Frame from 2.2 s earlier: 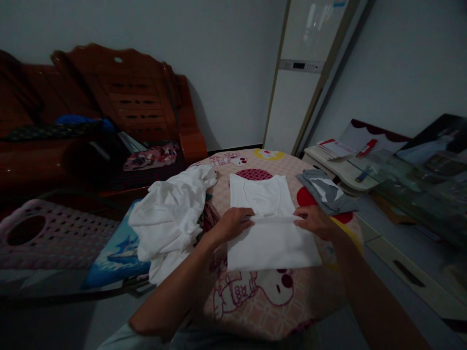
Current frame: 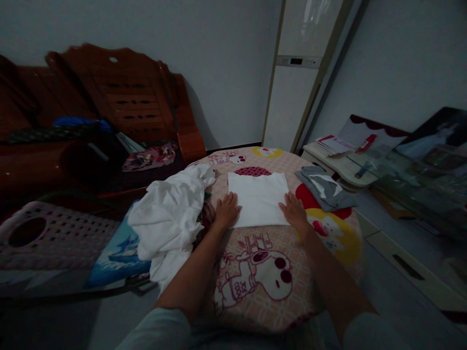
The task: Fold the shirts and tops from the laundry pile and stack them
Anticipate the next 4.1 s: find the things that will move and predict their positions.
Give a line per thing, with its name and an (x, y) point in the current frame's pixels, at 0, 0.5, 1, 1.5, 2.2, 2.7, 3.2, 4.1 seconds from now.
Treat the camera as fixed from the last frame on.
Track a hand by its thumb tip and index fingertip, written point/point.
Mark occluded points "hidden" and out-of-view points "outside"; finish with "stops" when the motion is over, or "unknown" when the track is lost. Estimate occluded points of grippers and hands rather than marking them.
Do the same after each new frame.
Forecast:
plain white top: (259, 200) (259, 200) (260, 203) (262, 206) (263, 208) stops
left hand: (239, 208)/(236, 197) (238, 219)/(235, 204) (234, 187)/(225, 174) (234, 180)/(233, 177) (233, 208)/(236, 206) (224, 205)/(235, 205) (254, 205)/(257, 195) (256, 206)/(259, 196)
right hand: (280, 205)/(284, 196) (281, 214)/(284, 203) (280, 188)/(283, 184) (280, 178)/(281, 177) (294, 205)/(295, 203) (296, 200)/(288, 201) (268, 204)/(264, 195) (266, 206)/(263, 196)

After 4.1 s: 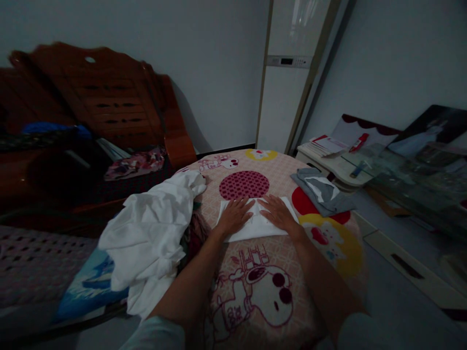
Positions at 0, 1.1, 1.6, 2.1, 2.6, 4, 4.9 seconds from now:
plain white top: (257, 219) (257, 217) (316, 203) (322, 188) (325, 191) stops
left hand: (251, 214)/(253, 202) (225, 213)/(221, 209) (276, 182)/(285, 182) (295, 189)/(296, 177) (282, 243)/(283, 226) (188, 252)/(188, 234) (172, 238)/(184, 217)
right hand: (261, 213)/(258, 202) (284, 207)/(282, 202) (338, 207)/(338, 199) unknown

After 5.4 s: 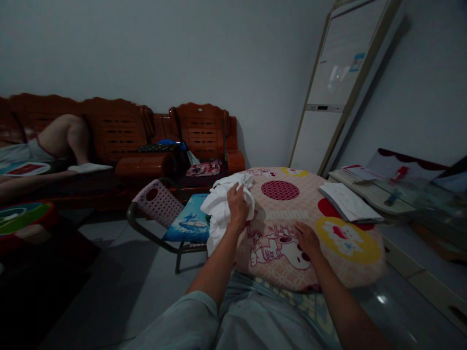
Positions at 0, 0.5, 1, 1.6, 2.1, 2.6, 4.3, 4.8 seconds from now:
white T-shirt with red lettering: (226, 198) (237, 197) (260, 212) (282, 215) (285, 218) (277, 227) (303, 189) (291, 205)
left hand: (241, 201)/(245, 187) (267, 201)/(272, 197) (288, 225)/(295, 219) (272, 231)/(271, 218) (281, 240)/(283, 236) (285, 219)/(293, 202) unknown
right hand: (297, 231)/(292, 226) (294, 230)/(292, 222) (307, 226)/(303, 226) (312, 227)/(320, 220) (331, 230)/(327, 229) (291, 213)/(288, 211) (353, 165)/(354, 151) (318, 172)/(320, 161)

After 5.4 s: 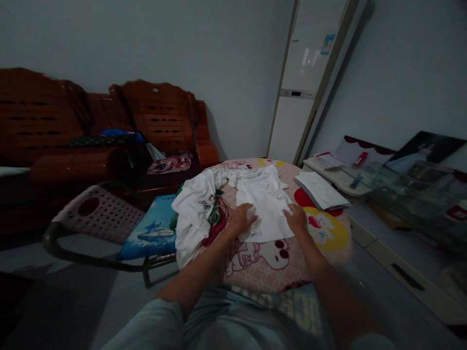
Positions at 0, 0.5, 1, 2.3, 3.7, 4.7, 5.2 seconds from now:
white T-shirt with red lettering: (263, 202) (264, 203) (258, 205) (263, 212) (261, 211) (263, 206) (264, 205)
left hand: (254, 218)/(253, 207) (251, 225)/(256, 217) (208, 225)/(214, 209) (228, 185)/(225, 187) (223, 184)/(221, 183) (229, 189)/(222, 184) (224, 203)/(220, 192)

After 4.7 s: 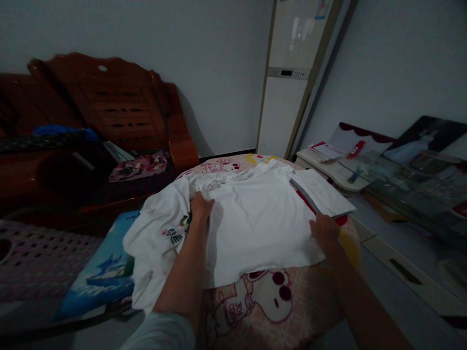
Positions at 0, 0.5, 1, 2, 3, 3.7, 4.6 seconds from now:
left hand: (212, 200)/(203, 193) (204, 224)/(199, 208) (199, 226)/(202, 210) (238, 250)/(242, 248) (220, 199)/(219, 194) unknown
right hand: (313, 220)/(315, 221) (332, 228)/(327, 224) (270, 241)/(269, 243) (266, 261)/(261, 252) (271, 223)/(270, 213) stops

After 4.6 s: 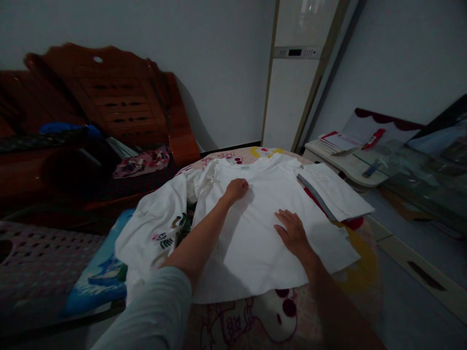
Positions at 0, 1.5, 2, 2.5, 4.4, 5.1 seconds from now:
white T-shirt with red lettering: (259, 224) (257, 223) (268, 226) (278, 221) (281, 217) (277, 217)
left hand: (244, 187)/(246, 186) (211, 222)/(207, 207) (217, 239)/(223, 229) (246, 230)/(253, 219) (243, 176)/(242, 170) (238, 220)/(238, 205)
right hand: (277, 225)/(274, 215) (285, 221)/(285, 212) (236, 245)/(232, 240) (248, 229)/(248, 235) (264, 250)/(258, 240) (270, 264)/(260, 241)

